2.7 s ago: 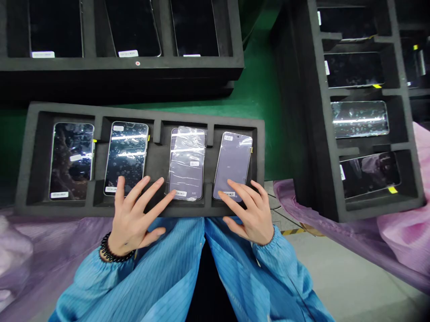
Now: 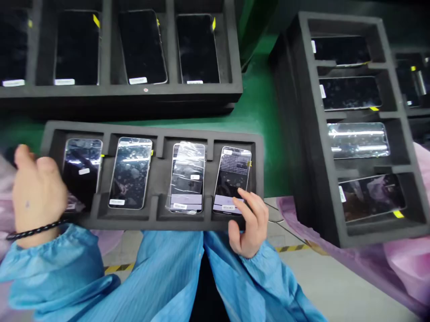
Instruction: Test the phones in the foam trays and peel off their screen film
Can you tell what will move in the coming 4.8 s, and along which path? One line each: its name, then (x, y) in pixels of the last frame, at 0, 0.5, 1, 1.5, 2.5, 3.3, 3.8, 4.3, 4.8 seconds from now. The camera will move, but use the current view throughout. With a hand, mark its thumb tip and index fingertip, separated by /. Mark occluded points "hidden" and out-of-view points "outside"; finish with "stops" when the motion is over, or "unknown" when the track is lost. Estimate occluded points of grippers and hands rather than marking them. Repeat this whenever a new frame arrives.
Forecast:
black foam tray of phones: (153, 177) (185, 178) (171, 173) stops
left hand: (53, 160)/(29, 144) (100, 198)/(57, 183) (127, 183)/(74, 159) (127, 181)/(78, 157) (84, 249)/(105, 228) (116, 204)/(127, 188) (67, 260)/(82, 232) (125, 207)/(129, 189) (106, 211)/(101, 181)
right hand: (235, 216)/(234, 197) (191, 189)/(185, 178) (186, 179)/(174, 172) (179, 183)/(164, 168) (177, 206)/(158, 205) (168, 210)/(158, 200) (170, 206)/(156, 197) (168, 208)/(158, 198) (170, 214)/(163, 207)

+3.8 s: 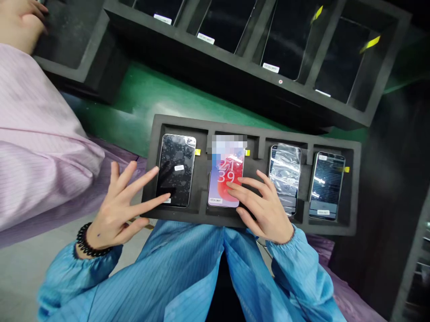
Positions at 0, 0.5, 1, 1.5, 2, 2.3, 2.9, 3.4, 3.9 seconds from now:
left hand: (144, 212)/(167, 195) (191, 184)/(198, 168) (184, 182)/(199, 156) (203, 213)/(217, 180) (195, 171)/(211, 142) (190, 165)/(203, 136) (199, 165)/(198, 135) (200, 165)/(199, 137) (211, 174)/(210, 157)
right hand: (239, 206)/(228, 191) (237, 207)/(228, 192) (237, 213)/(226, 201) (265, 174)/(257, 161) (254, 164)/(241, 153) (256, 173)/(242, 168) (238, 192)/(225, 190) (216, 223)/(208, 208) (220, 230)/(213, 210)

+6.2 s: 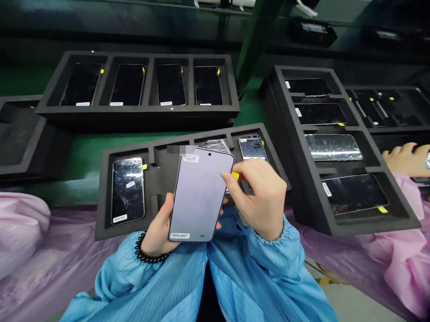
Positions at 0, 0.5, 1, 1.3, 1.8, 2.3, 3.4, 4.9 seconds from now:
smartphone: (200, 194) (201, 203) (212, 197) (219, 200) (217, 202) (203, 186) (181, 173) (182, 173)
clear screen film with yellow tab: (200, 194) (181, 228) (208, 200) (193, 195) (174, 197) (203, 186) (181, 173) (182, 173)
left hand: (168, 184)/(212, 190) (172, 192)/(216, 199) (191, 194)/(214, 185) (197, 190)/(216, 182) (171, 185)/(216, 182) (197, 226)/(200, 169) (178, 205)/(170, 164) (174, 206)/(175, 164)
right hand: (224, 173)/(231, 184) (201, 251)/(215, 246) (213, 210)/(228, 216) (233, 161)/(224, 168) (244, 160)/(221, 164) (274, 180)/(253, 190) (221, 182)/(214, 169) (216, 182)/(207, 172)

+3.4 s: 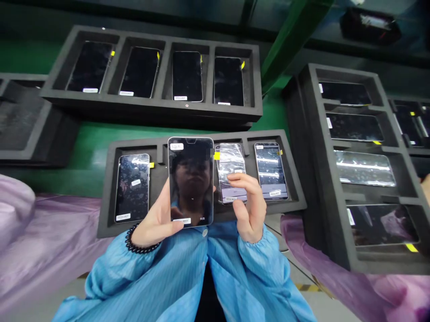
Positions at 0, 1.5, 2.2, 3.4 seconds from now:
left hand: (186, 220)/(179, 168) (182, 223)/(185, 169) (185, 221)/(186, 170) (171, 222)/(185, 169)
right hand: (235, 199)/(230, 184) (230, 198)/(221, 187) (228, 197)/(220, 188) (241, 205)/(253, 178)

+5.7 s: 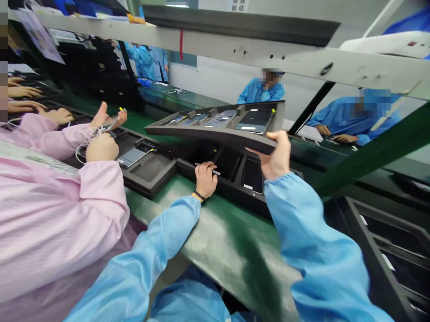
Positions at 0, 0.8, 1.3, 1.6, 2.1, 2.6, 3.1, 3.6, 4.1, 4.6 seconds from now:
black foam tray of phones: (218, 123) (159, 126) (184, 143) (184, 143) hidden hidden hidden hidden hidden hidden
black foam tray of phones: (239, 172) (239, 172) (242, 173) (237, 211) (239, 271) (249, 266) (240, 249) stops
smartphone: (198, 118) (154, 120) hidden hidden hidden hidden hidden hidden hidden hidden
left hand: (220, 173)/(216, 164) (223, 179)/(220, 170) (234, 192)/(230, 184) (226, 241)/(223, 233) (226, 310)/(238, 298) (264, 309)/(259, 301) (261, 293)/(262, 278) (258, 274)/(271, 261) (253, 293)/(272, 281) (250, 274)/(265, 251)
right hand: (269, 129)/(266, 133) (178, 121)/(185, 112) outside/(238, 312) outside outside outside outside/(308, 313) outside/(315, 305) outside/(317, 306) outside/(321, 287)

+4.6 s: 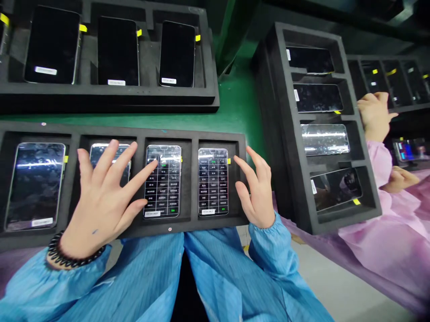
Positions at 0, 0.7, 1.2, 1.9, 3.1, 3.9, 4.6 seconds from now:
left hand: (147, 195)/(156, 162) (153, 191)/(159, 156) (146, 190)/(148, 147) (130, 228)/(143, 197) (147, 240)/(151, 201) (143, 235)/(149, 201) (145, 234)/(144, 199)
right hand: (236, 180)/(233, 157) (229, 175)/(224, 160) (233, 178)/(231, 156) (229, 197)/(220, 179) (210, 217)/(202, 199) (211, 217)/(204, 197) (211, 217)/(207, 193)

